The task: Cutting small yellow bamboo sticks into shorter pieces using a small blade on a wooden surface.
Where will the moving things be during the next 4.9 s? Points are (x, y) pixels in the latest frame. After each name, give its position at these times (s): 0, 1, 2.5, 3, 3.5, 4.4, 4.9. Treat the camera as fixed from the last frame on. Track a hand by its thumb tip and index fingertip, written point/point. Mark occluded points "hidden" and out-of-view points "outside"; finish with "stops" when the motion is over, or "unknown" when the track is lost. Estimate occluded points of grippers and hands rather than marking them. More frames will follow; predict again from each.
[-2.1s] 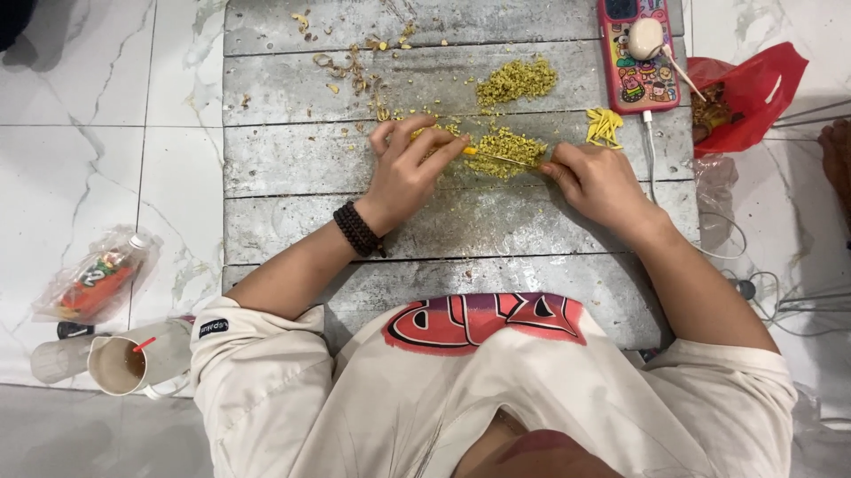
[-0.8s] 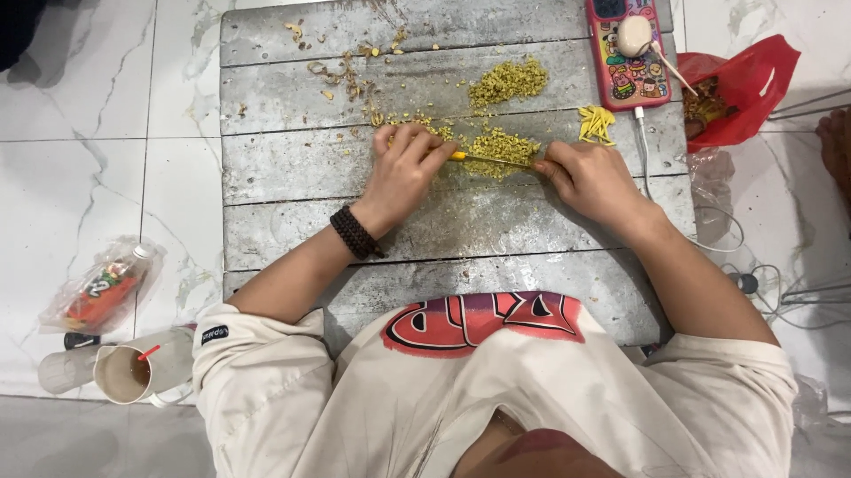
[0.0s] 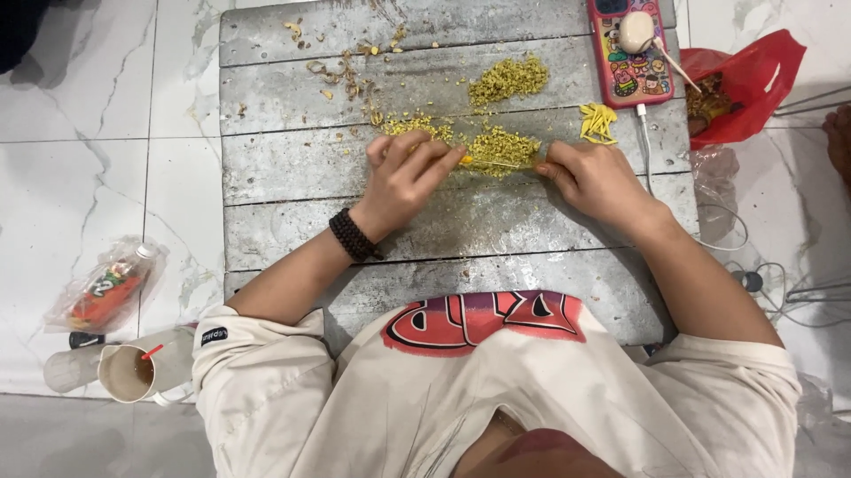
left hand: (446, 160)/(457, 153) (441, 157)/(453, 154) (452, 150)/(459, 149) (451, 146)/(465, 143) (453, 146)/(465, 145) (444, 155)/(467, 136) (438, 150)/(467, 136)
right hand: (540, 166)/(556, 172) (536, 167)/(553, 169) (542, 164)/(560, 166) (543, 163)/(560, 164) (544, 161)/(560, 162) (610, 62)/(623, 52) (591, 43)/outside

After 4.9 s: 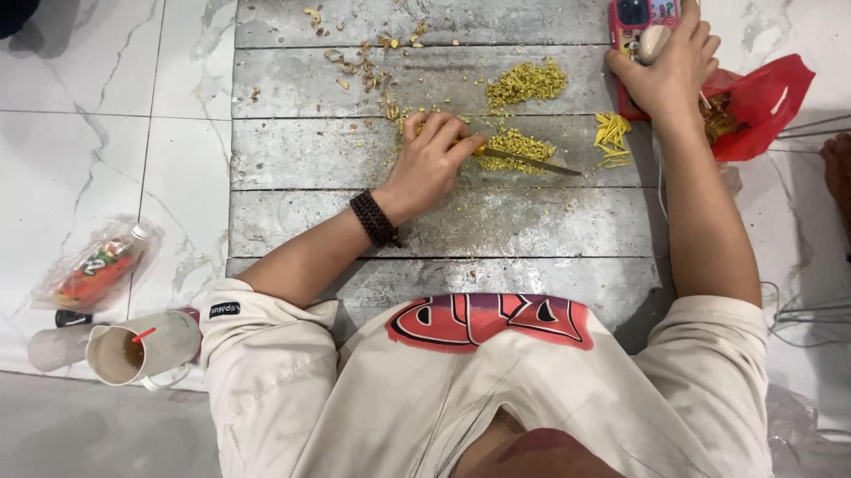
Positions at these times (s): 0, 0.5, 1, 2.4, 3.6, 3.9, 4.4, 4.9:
left hand: (453, 150)/(483, 138) (453, 150)/(482, 138) (471, 156)/(482, 141) (478, 137)/(489, 136) (479, 141)/(487, 144) (480, 146)/(484, 145) stops
right hand: (611, 54)/outside (612, 54)/(676, 5) (608, 51)/(677, 3) (558, 149)/(578, 169) stops

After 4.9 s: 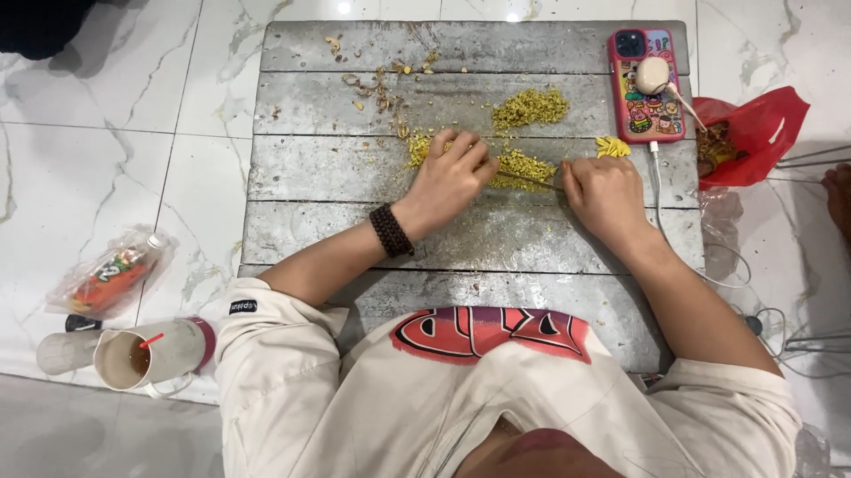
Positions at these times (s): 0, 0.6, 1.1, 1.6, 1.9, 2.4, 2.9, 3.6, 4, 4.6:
left hand: (487, 166)/(489, 168) (482, 166)/(489, 166) (485, 167)/(489, 168) (486, 168)/(489, 168) (491, 168)/(495, 167) (487, 165)/(496, 165) (490, 165)/(490, 167) (473, 176)/(494, 163) stops
right hand: (563, 170)/(579, 188) (563, 170)/(581, 187) (561, 173)/(580, 190) (566, 171)/(589, 197) (566, 173)/(588, 197) (566, 169)/(586, 193) (566, 170)/(586, 193) (609, 87)/(668, 36) (602, 69)/(665, 32) (602, 69)/(662, 43)

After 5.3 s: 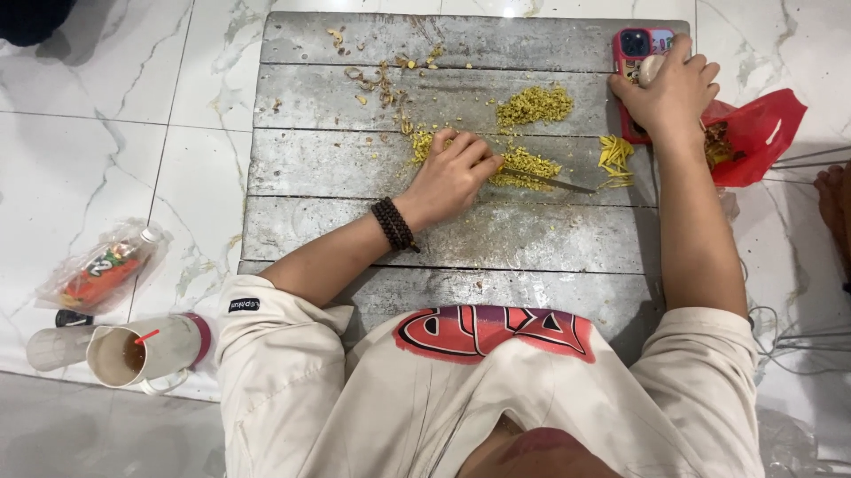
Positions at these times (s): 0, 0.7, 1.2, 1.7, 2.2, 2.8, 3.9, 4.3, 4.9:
left hand: (478, 175)/(500, 159) (483, 174)/(502, 158) (484, 175)/(502, 158) (487, 175)/(502, 158) (489, 176)/(501, 158) (489, 177)/(501, 159) (475, 169)/(506, 161) (469, 175)/(497, 159) (493, 158)/(498, 160)
right hand: (611, 80)/(673, 47) (612, 99)/(670, 59) (612, 81)/(676, 49) (613, 82)/(676, 51) (614, 81)/(677, 51) (612, 84)/(678, 45) (614, 81)/(675, 41) (602, 86)/(662, 40) (553, 156)/(559, 119)

